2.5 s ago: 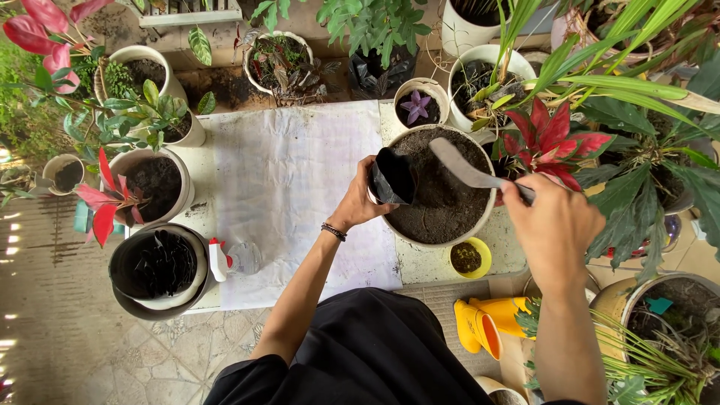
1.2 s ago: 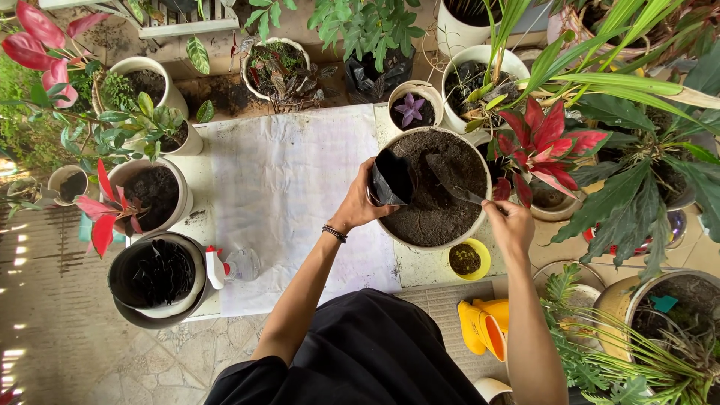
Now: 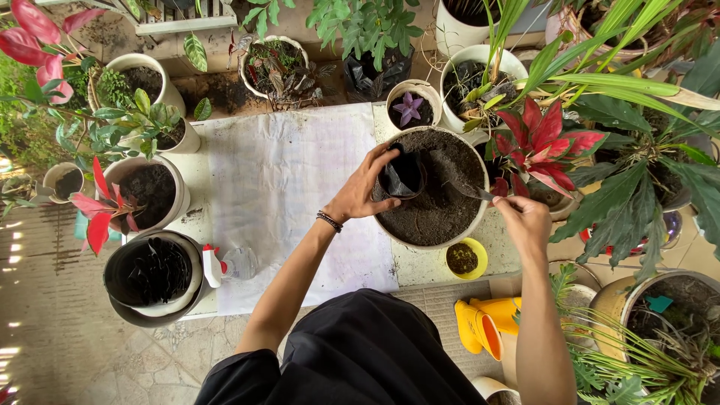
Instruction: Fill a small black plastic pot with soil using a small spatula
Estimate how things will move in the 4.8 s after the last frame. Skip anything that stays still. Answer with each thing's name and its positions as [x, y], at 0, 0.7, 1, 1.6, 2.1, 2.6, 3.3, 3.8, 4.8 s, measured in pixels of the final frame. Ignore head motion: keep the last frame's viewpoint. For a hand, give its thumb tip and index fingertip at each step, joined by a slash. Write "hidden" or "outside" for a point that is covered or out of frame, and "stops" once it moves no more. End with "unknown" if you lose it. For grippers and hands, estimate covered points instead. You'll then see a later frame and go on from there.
small metal spatula: [470, 189] [473, 178] [456, 184] [438, 180] [420, 191] [425, 193] [433, 189] stops
left hand: [400, 206]/[397, 150] [390, 165]/[376, 167] [386, 168]/[380, 171] [388, 172]/[386, 176] [389, 172]/[388, 171] [388, 176]/[383, 176] [384, 181]/[385, 167] [389, 173]/[386, 164] [383, 186]/[402, 181]
right hand: [495, 204]/[498, 204] [510, 190]/[510, 191] [492, 185]/[495, 187] [451, 162]/[483, 170] [431, 185]/[445, 186] [445, 185]/[456, 202] [449, 189]/[461, 196] stops

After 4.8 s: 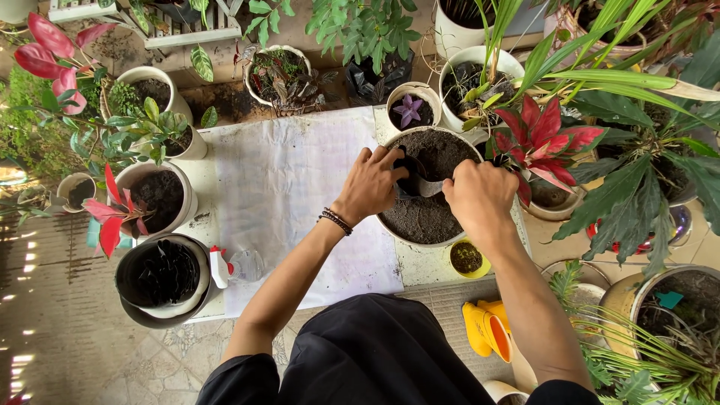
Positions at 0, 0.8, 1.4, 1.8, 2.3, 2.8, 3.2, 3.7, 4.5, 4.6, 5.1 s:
small metal spatula: [432, 188] [426, 185] [488, 171] [468, 193] [470, 198] [477, 182] [460, 183] [434, 179] [469, 165] [456, 177] [447, 187]
left hand: [385, 184]/[403, 179] [377, 182]/[381, 188] [386, 192]/[386, 192] [386, 190]/[394, 184] [395, 198]/[398, 188] [399, 197]/[398, 193] [407, 199]/[409, 192] [408, 199]/[406, 197] [403, 168]/[411, 147] [410, 169]/[421, 154] [420, 148]/[416, 153]
right hand: [448, 186]/[462, 187] [441, 181]/[457, 179] [519, 178]/[526, 178] [480, 209]/[480, 211] [483, 210]/[485, 211] [510, 197]/[511, 196] [493, 179]/[498, 185] [446, 164]/[477, 174] [493, 172]/[498, 176] [475, 185]/[481, 190] [470, 198]/[474, 203]

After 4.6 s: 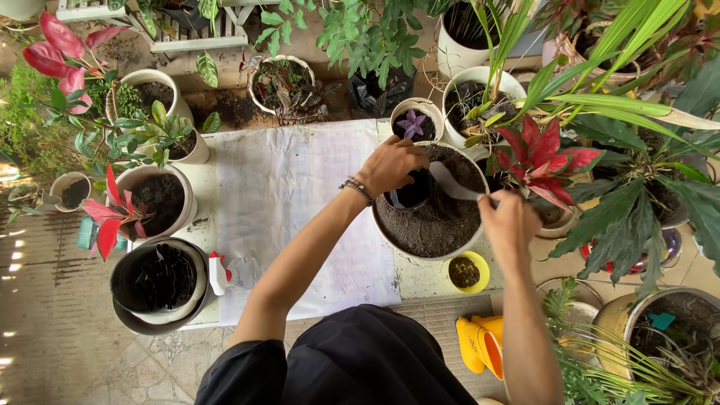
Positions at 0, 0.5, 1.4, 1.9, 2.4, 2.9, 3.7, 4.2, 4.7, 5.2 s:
small metal spatula: [459, 190] [450, 199] [483, 195] [465, 212] [478, 203] [466, 198] [422, 186] [428, 186] [421, 183] [426, 190]
left hand: [413, 180]/[425, 167] [424, 160]/[419, 165] [434, 202]/[415, 189] [430, 204]/[427, 201] [390, 205]/[399, 190] [397, 204]/[399, 202] [401, 203]/[401, 204] [400, 204]/[400, 203] [402, 178]/[386, 173] [381, 175]/[383, 180]
right hand: [478, 199]/[483, 204] [472, 211]/[476, 216] [500, 214]/[504, 215] [475, 224]/[474, 225] [502, 221]/[503, 223] [508, 205]/[507, 205] [437, 175]/[463, 178] [444, 176]/[466, 167] [438, 173]/[459, 165] [445, 181]/[464, 171]

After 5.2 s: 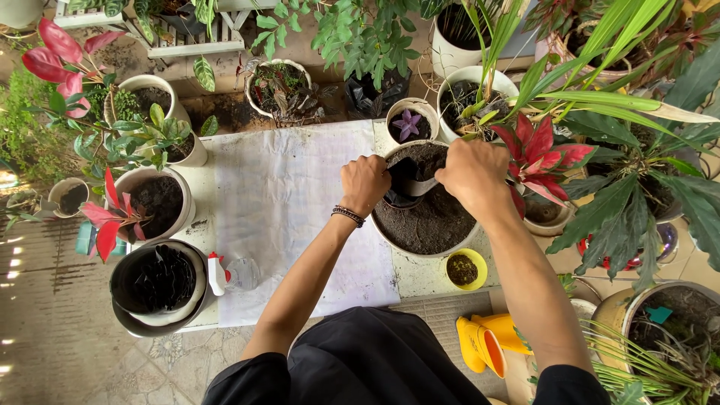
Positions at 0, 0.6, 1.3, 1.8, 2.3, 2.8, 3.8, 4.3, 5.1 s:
small black plastic pot: [404, 183] [402, 183] [402, 186] [396, 198] [403, 199] [394, 193] [401, 192] stops
small metal spatula: [422, 187] [430, 193] [449, 189] [477, 198] [468, 212] [451, 216] [477, 200] [448, 199] [418, 198]
left hand: [377, 174]/[379, 179] [394, 171]/[381, 177] [408, 217]/[396, 168] [400, 223]/[386, 178] [402, 221]/[395, 177] [394, 217]/[384, 172] [391, 216]/[392, 169] stops
right hand: [440, 178]/[459, 168] [447, 184]/[465, 176] [475, 187]/[480, 192] [512, 204]/[519, 210] [489, 219]/[495, 220] [456, 223]/[459, 227] [512, 210]/[514, 210] [474, 188]/[484, 192] [439, 191]/[444, 202]

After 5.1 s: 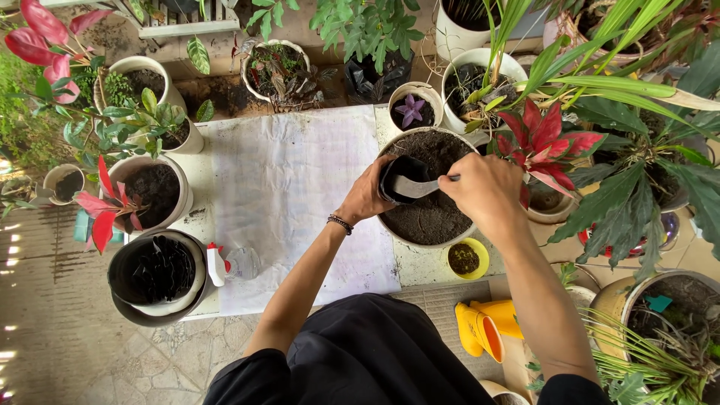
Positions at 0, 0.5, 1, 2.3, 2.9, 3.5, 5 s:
small metal spatula: [422, 188] [427, 192] [428, 188] [433, 130] [375, 114] [400, 103] [462, 195]
right hand: [444, 181]/[449, 192] [452, 182]/[457, 187] [453, 179]/[462, 194] [410, 162]/[428, 156] [395, 154]/[405, 148] [397, 153]/[415, 148] [480, 207]/[480, 220]

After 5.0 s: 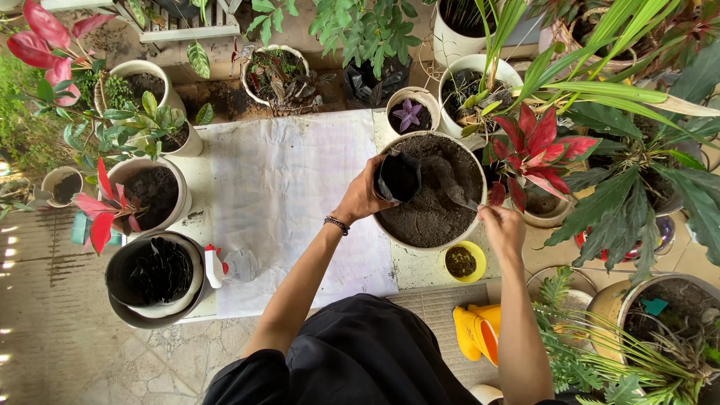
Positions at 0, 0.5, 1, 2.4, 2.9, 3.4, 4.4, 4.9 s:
small metal spatula: [460, 198] [470, 193] [428, 192] [424, 181] [415, 186] [419, 178] [475, 173] [454, 196]
right hand: [478, 209]/[477, 222] [502, 205]/[501, 218] [451, 186]/[458, 199] [451, 190]/[457, 200] [439, 190]/[454, 216] [444, 196]/[460, 216] [495, 193]/[498, 198] [471, 217]/[467, 219]

